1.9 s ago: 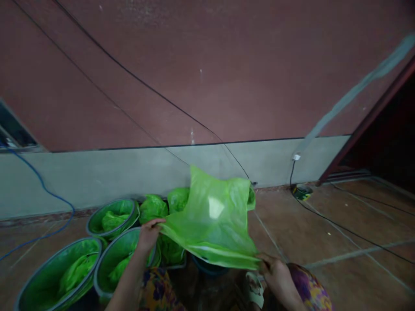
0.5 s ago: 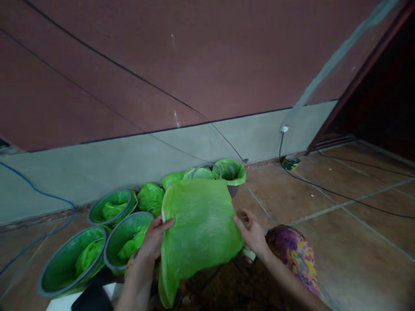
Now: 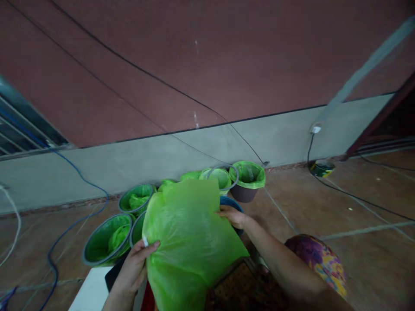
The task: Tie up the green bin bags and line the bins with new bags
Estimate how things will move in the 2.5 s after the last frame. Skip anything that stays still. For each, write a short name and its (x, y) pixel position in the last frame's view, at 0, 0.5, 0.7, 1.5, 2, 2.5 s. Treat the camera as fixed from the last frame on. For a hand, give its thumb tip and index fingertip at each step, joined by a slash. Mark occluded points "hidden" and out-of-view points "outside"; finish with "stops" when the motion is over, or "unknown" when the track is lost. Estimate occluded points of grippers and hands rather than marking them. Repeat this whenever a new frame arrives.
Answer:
green plastic bin bag: (188, 238) (187, 262) (188, 263) (190, 268) (194, 245) (187, 240)
left hand: (162, 246)/(162, 238) (147, 263)/(144, 254) (147, 269)/(144, 261) (134, 254)/(126, 238) (142, 245)/(139, 225) (122, 246)/(119, 245)
right hand: (216, 216)/(211, 213) (220, 217)/(223, 220) (221, 226)/(223, 227) (238, 219)/(235, 205) (244, 219)/(238, 207) (245, 210)/(243, 209)

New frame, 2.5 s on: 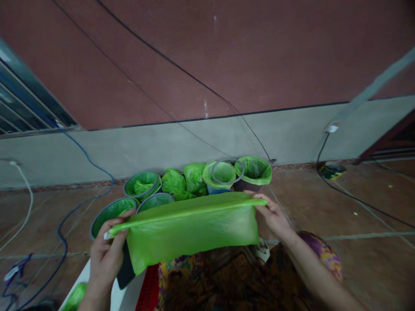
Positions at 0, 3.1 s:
green plastic bin bag: (193, 226) (218, 204)
left hand: (130, 226)/(126, 225) (207, 196)/(207, 198)
right hand: (253, 203)/(250, 202) (242, 213)/(236, 209)

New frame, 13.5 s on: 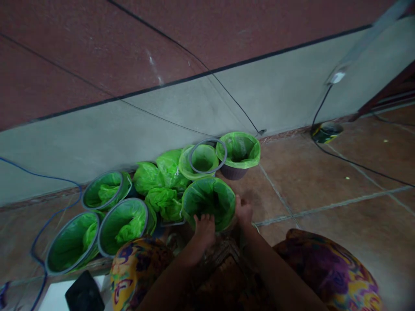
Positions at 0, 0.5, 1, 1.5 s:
left hand: (215, 236)/(214, 219) (215, 237)/(216, 233) (212, 233)/(213, 219) (226, 238)/(225, 230)
right hand: (237, 196)/(237, 201) (231, 200)/(230, 199) (228, 202)/(237, 201) (226, 196)/(227, 196)

